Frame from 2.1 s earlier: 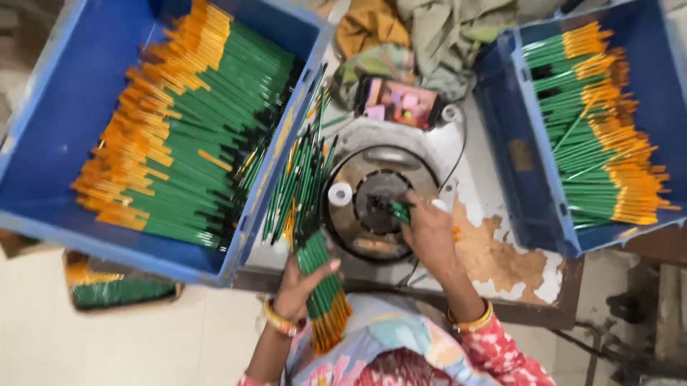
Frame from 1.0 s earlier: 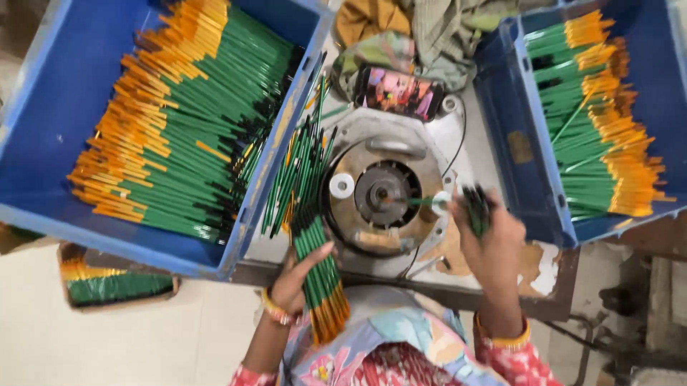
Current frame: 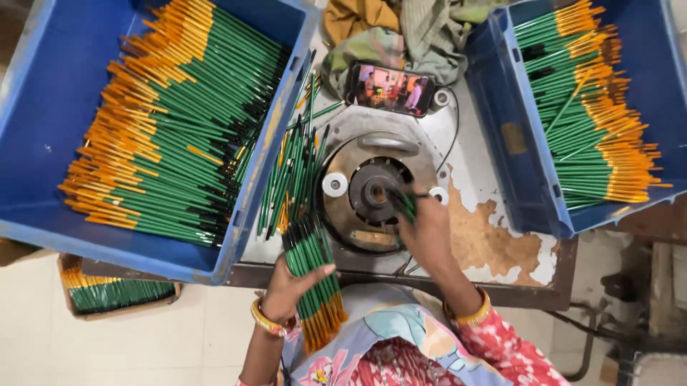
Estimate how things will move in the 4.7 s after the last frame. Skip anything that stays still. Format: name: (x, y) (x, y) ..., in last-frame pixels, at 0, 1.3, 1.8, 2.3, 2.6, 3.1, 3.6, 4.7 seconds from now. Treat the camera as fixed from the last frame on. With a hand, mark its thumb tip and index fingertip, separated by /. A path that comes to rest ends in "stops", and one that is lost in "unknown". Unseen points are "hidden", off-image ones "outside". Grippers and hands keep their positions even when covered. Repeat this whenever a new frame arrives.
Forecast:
bundle of green paintbrushes with orange tips: (313, 283) (310, 278) (315, 274) (311, 270) (311, 274) (330, 285) (316, 280) (330, 281)
small bunch of green paintbrushes: (408, 206) (400, 202) (451, 210) (403, 201) (399, 204) (382, 263) (406, 212) (389, 257)
left hand: (329, 269)/(324, 255) (324, 262)/(322, 249) (330, 261)/(323, 247) (322, 253)/(319, 244) (321, 254)/(317, 248) (352, 283)/(346, 254) (327, 256)/(322, 244) (348, 280)/(352, 256)
right hand: (395, 212)/(400, 197) (392, 208)/(393, 184) (424, 226)/(429, 212) (397, 213)/(394, 188) (389, 209)/(394, 189) (369, 273)/(375, 257) (400, 214)/(397, 188) (372, 269)/(387, 255)

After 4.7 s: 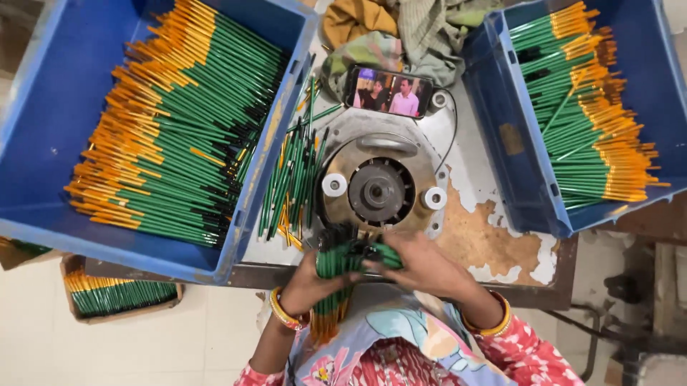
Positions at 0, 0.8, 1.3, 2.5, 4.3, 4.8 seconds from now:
bundle of green paintbrushes with orange tips: (333, 279) (320, 271) (328, 275) (328, 265) (322, 244) (329, 204)
small bunch of green paintbrushes: (391, 255) (397, 207) (414, 218) (400, 254) hidden hidden
left hand: (350, 278)/(354, 254) (333, 253)/(330, 242) (340, 255)/(333, 240) (341, 245)/(335, 232) (332, 228)/(327, 214) (339, 207)/(326, 199)
right hand: (374, 267)/(388, 253) (388, 213)/(396, 185) (390, 214)/(402, 215) (386, 254)/(385, 250) unknown

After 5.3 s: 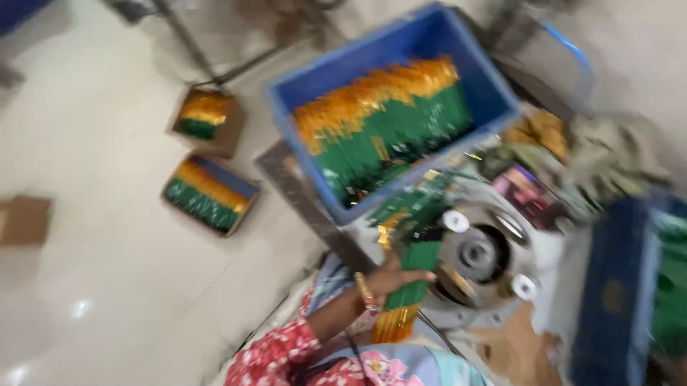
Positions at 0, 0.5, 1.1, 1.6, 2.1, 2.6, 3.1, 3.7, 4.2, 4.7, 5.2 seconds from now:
bundle of green paintbrushes with orange tips: (410, 281) (423, 306) (403, 277) (403, 271) (410, 276) (410, 290) (405, 278) (393, 274) (411, 288) (405, 279) (398, 272)
small bunch of green paintbrushes: hidden hidden (540, 294) (516, 281) (472, 281) (483, 303) (512, 285) (506, 277) (478, 302) (506, 286) (508, 277)
left hand: (431, 280)/(431, 268) (437, 322)/(446, 305) (424, 274)/(425, 265) (421, 266)/(421, 261) (423, 291)/(427, 275) (426, 308)/(431, 294) (427, 272)/(428, 264) (413, 273)/(416, 266) (423, 309)/(433, 297) (427, 276)/(430, 262) (416, 267)/(415, 258)
right hand: (652, 282)/outside (465, 318)/(472, 310) (536, 291)/(538, 290) (501, 272)/(510, 274) (483, 294)/(488, 286) (498, 309)/(497, 303) (504, 288)/(516, 279) (502, 279)/(509, 278) (468, 309)/(480, 313) (502, 294)/(515, 278) (500, 280)/(512, 269)

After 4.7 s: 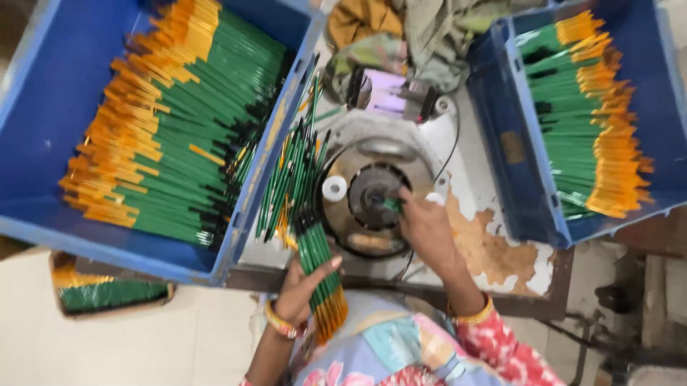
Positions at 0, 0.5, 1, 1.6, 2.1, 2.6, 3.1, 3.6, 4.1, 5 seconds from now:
bundle of green paintbrushes with orange tips: (320, 278) (311, 276) (325, 285) (317, 275) (309, 284) (320, 279) (317, 273) (307, 273) (316, 270) (314, 270)
small bunch of green paintbrushes: (397, 206) (393, 198) (388, 251) (396, 203) (392, 203) (421, 234) (401, 203) (393, 198) (460, 206) (392, 200)
left hand: (334, 259)/(329, 240) (320, 258)/(316, 247) (350, 285)/(342, 261) (331, 258)/(327, 248) (323, 267)/(320, 254) (340, 265)/(338, 253) (328, 257)/(323, 240) (321, 258)/(318, 247) (337, 262)/(332, 250) (322, 252)/(320, 243)
right hand: (400, 214)/(398, 195) (389, 205)/(389, 191) (391, 256)/(385, 244) (401, 216)/(399, 189) (390, 217)/(391, 198) (418, 239)/(419, 228) (401, 209)/(397, 190) (392, 204)/(392, 185) (429, 219)/(429, 211) (391, 205)/(395, 189)

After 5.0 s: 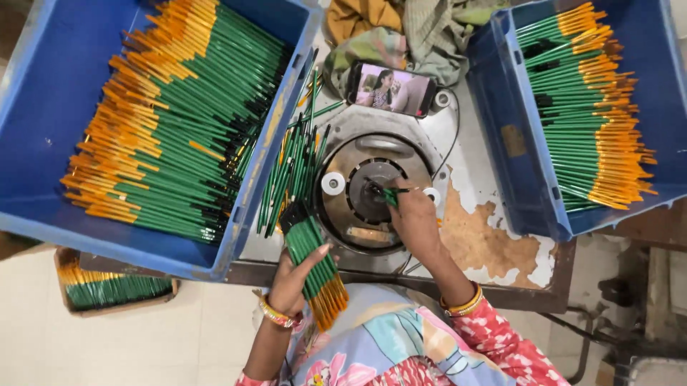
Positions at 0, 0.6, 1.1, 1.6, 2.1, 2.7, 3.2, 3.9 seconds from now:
small bunch of green paintbrushes: (393, 196) (470, 203) (401, 199) (405, 197) (465, 205) (399, 197) (408, 230) (403, 207)
left hand: (321, 248)/(320, 239) (328, 251)/(324, 244) (328, 253)/(323, 244) (330, 259)/(327, 248) (332, 258)/(326, 244) (325, 245)/(319, 233) (339, 269)/(332, 253) (334, 257)/(327, 236)
right hand: (392, 201)/(396, 185) (444, 207)/(445, 199) (399, 208)/(398, 188) (395, 211)/(402, 190) (438, 208)/(446, 198) (394, 204)/(398, 182) (388, 233)/(386, 212) (403, 208)/(400, 185)

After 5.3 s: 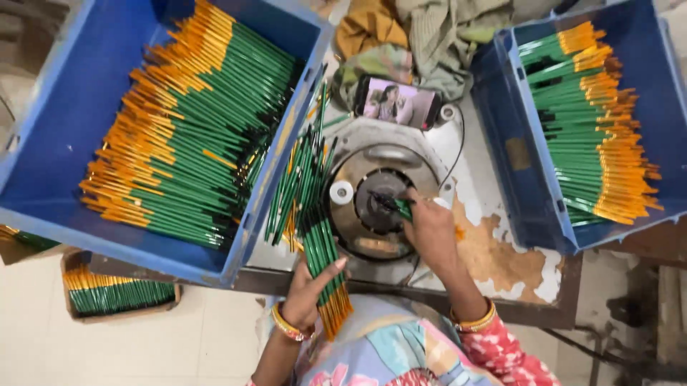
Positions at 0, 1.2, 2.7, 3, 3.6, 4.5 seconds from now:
small bunch of green paintbrushes: (408, 210) (480, 216) (453, 220) (411, 206) (411, 228) (410, 210)
left hand: (340, 259)/(334, 241) (338, 266)/(334, 251) (340, 270)/(338, 253) (339, 264)/(335, 250) (341, 274)/(337, 260) (335, 263)/(333, 255)
right hand: (408, 216)/(407, 191) (442, 203)/(455, 194) (433, 217)/(436, 197) (406, 216)/(406, 191) (399, 233)/(396, 207) (402, 217)/(408, 193)

